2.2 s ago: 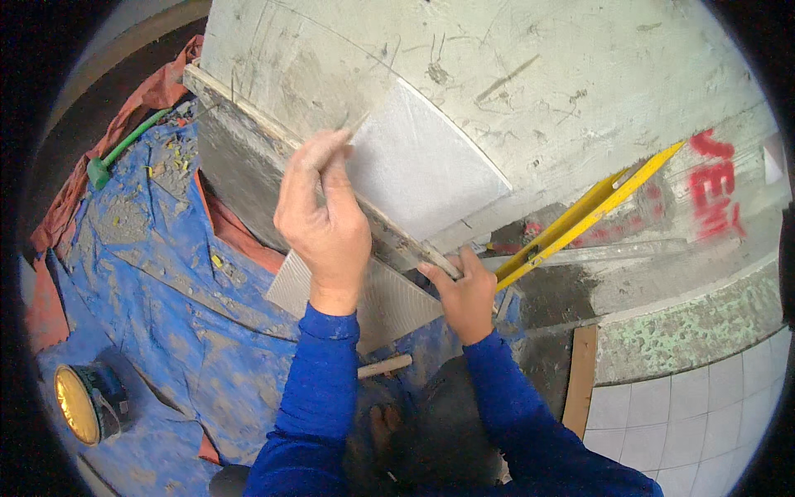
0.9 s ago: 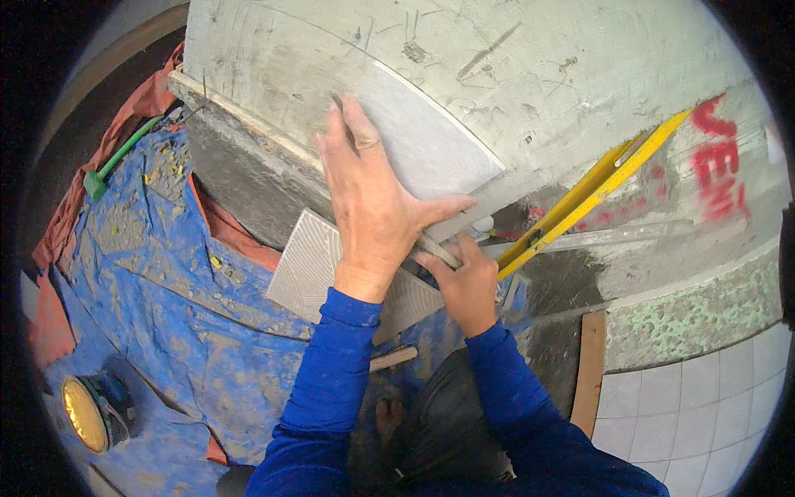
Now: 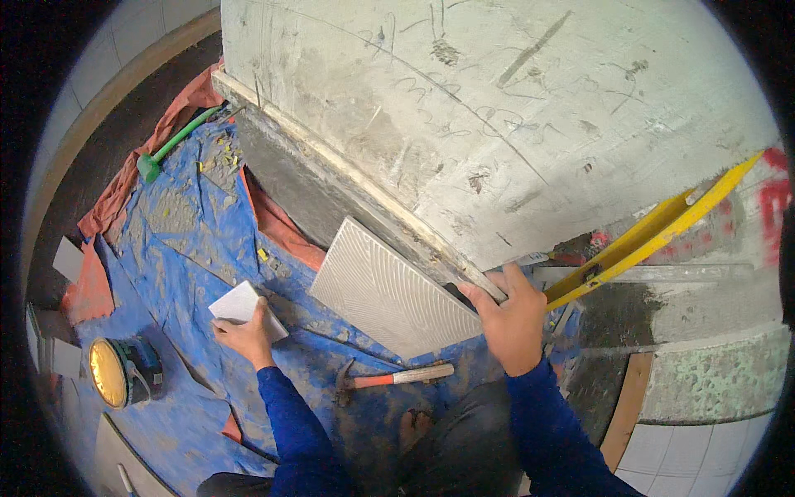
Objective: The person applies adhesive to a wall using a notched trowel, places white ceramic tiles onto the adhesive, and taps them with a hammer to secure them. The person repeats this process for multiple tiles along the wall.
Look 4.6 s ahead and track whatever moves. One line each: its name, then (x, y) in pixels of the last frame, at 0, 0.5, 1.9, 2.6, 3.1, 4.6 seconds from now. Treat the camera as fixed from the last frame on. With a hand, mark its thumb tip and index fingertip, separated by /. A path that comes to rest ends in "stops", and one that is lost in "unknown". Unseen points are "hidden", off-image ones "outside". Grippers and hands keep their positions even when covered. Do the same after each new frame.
small white square tile: (246, 308) (264, 316) stops
claw hammer with orange and white handle: (391, 379) (391, 379) (391, 379) (406, 390) (621, 451) (341, 280)
metal nail: (329, 214) (319, 247) (399, 267) (408, 283) (425, 265) hidden
left hand: (259, 300)/(212, 321) (312, 256)/(296, 243) (410, 257)/(416, 249) (419, 271)/(420, 260) (429, 263)/(434, 254) (445, 227)/(437, 219)
right hand: (467, 285)/(488, 278) (469, 285)/(490, 283) (442, 403)/(430, 388) (452, 407)/(444, 394) (657, 442)/(656, 430) (418, 345)/(332, 300)

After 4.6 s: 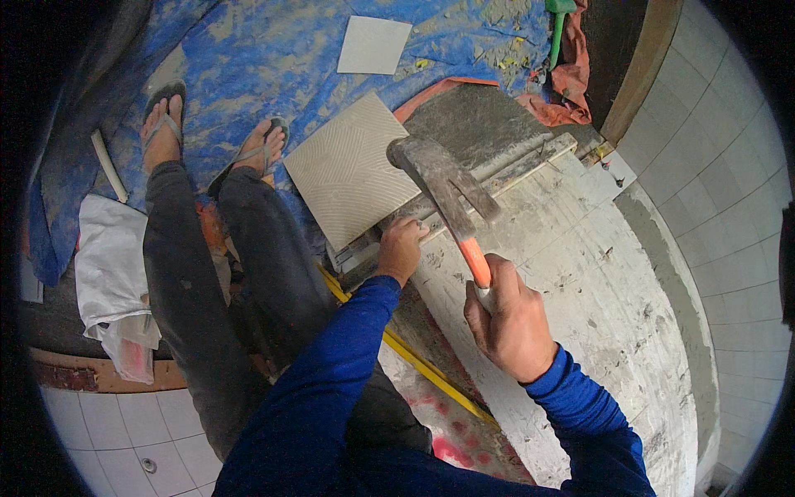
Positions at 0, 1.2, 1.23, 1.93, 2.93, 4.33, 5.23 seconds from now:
claw hammer with orange and white handle: (470, 248) (468, 259) (469, 259) (458, 260) (686, 310) (489, 255) (441, 337)
long wooden strip: (484, 193) (468, 210) (469, 209) (464, 209) (463, 212) (429, 183) (484, 192)
metal nail: hidden hidden hidden hidden hidden (378, 227) (393, 210)
left hand: (418, 234)/(422, 229) (388, 273)/(380, 250) (390, 272)/(381, 250) (390, 257)/(385, 250) (388, 253)/(383, 247) (375, 290)/(370, 268) (372, 268)/(366, 237)
right hand: (471, 299)/(483, 270) (485, 283)/(486, 269) (485, 283)/(486, 267) (471, 303)/(479, 278) (544, 312)/(564, 293) (460, 286)/(469, 278) (397, 356)/(408, 351)

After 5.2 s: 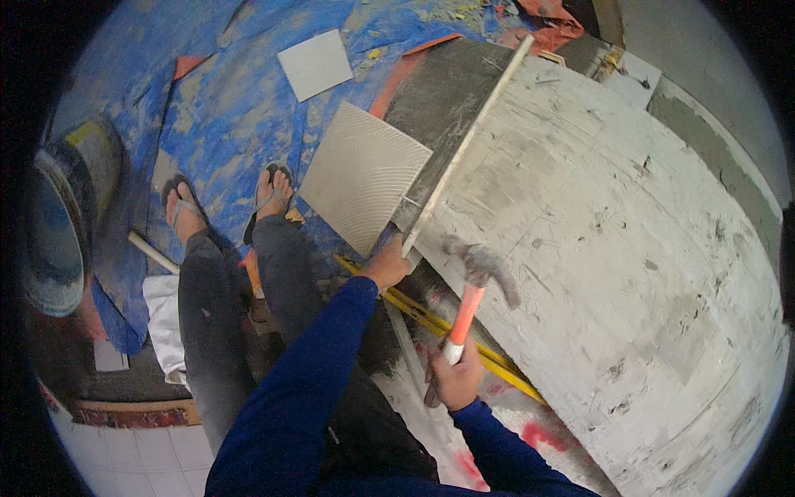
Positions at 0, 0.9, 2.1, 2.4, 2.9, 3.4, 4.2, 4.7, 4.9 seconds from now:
claw hammer with orange and white handle: (462, 323) (403, 351) (477, 223) (475, 227) (478, 225) (480, 220) (494, 219) (465, 217) (466, 223)
long wooden strip: (462, 149) (430, 158) (484, 163) (486, 153) (482, 164) (486, 162) (469, 161) (480, 157) (484, 160)
metal nail: (411, 201) (378, 199) hidden hidden hidden hidden hidden hidden hidden
left hand: (407, 264)/(396, 235) (387, 267)/(377, 244) (413, 250)/(409, 239) (414, 249)/(408, 238) (414, 241)/(411, 236) (415, 239)/(412, 237) (407, 252)/(406, 243) (413, 252)/(407, 242) (416, 246)/(411, 237)
right hand: (431, 350)/(444, 342) (381, 374)/(392, 362) (504, 256)/(504, 239) (511, 263)/(508, 237) (512, 262)/(508, 237) (506, 261)/(509, 236) (493, 259)/(497, 245) (490, 262)/(490, 232) (490, 260)/(487, 229)

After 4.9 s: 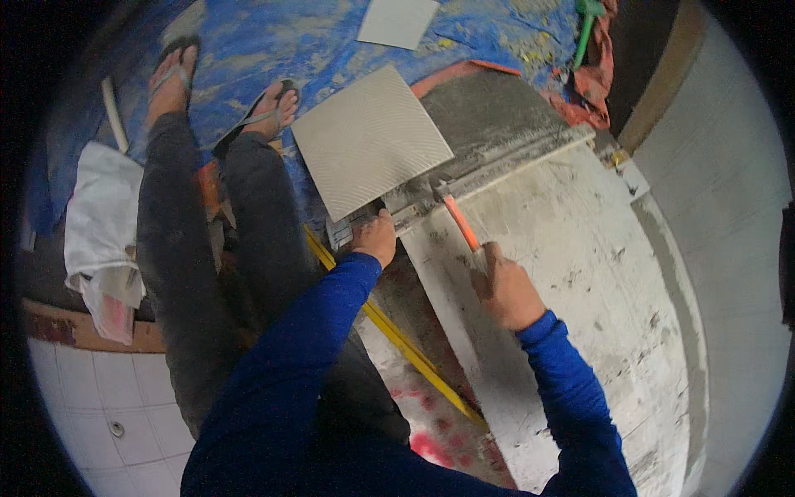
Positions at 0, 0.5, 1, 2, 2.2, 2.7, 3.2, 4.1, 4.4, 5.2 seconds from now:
claw hammer with orange and white handle: (467, 232) (476, 232) (625, 190) (495, 244) (498, 242) (493, 235) (476, 239) (462, 240) (591, 170) (475, 239)
left hand: (382, 231)/(380, 220) (392, 225)/(389, 221) (391, 225)/(388, 221) (361, 235)/(358, 219) (371, 242)/(367, 225) (374, 238)/(369, 226) (376, 237)/(372, 227) (390, 230)/(387, 224) (392, 225)/(389, 224) (396, 221)/(392, 217)
right hand: (475, 274)/(483, 246) (480, 274)/(496, 238) (512, 254)/(543, 230) (473, 276)/(480, 270) (476, 275)/(480, 271) (474, 270)/(480, 262) (465, 282)/(473, 266) (473, 282)/(486, 254) (508, 275)/(533, 246) (488, 286)/(506, 257)

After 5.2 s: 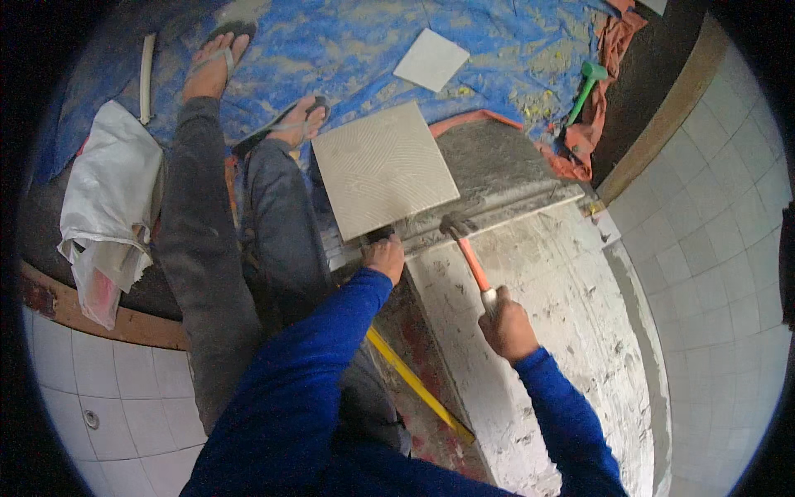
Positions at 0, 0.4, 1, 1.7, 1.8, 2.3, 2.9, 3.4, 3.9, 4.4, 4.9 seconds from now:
claw hammer with orange and white handle: (477, 271) (708, 286) (476, 269) (474, 255) (476, 249) (472, 273) (481, 281) (471, 276) (423, 311) (279, 341) (321, 266)
left hand: (395, 246)/(391, 243) (394, 250)/(389, 247) (394, 250)/(390, 235) (392, 251)/(389, 247) (392, 250)/(389, 243) (393, 250)/(389, 246) (394, 249)/(389, 244) (393, 250)/(389, 247) (336, 271)/(329, 242) (219, 311)/(210, 265) (576, 289)/(572, 236)
right hand: (484, 311)/(501, 287) (578, 291)/(600, 267) (480, 297)/(497, 283) (479, 308)/(493, 288) (478, 305)/(494, 284) (490, 316)/(507, 294) (483, 316)/(498, 292) (492, 317)/(508, 291) (409, 357)/(419, 339) (276, 390)/(278, 382) (310, 347)/(303, 327)

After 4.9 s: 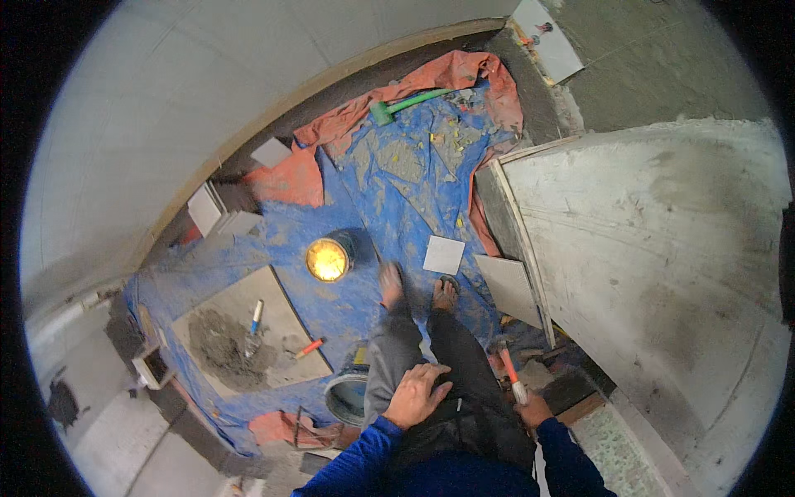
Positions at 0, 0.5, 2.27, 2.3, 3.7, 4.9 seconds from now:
claw hammer with orange and white handle: (512, 373) (453, 373) (409, 278) (409, 278) (419, 292) (459, 238)
left hand: (445, 388)/(441, 371) (346, 333)/(345, 316) (706, 148)/(728, 87) (707, 147)/(732, 91) (490, 171)/(504, 150) (495, 172)/(511, 151)
right hand: (513, 408)/(521, 398) (423, 406)/(441, 408) (437, 240)/(444, 272) (438, 238)/(445, 269) (425, 289)/(423, 287) (455, 227)/(455, 232)

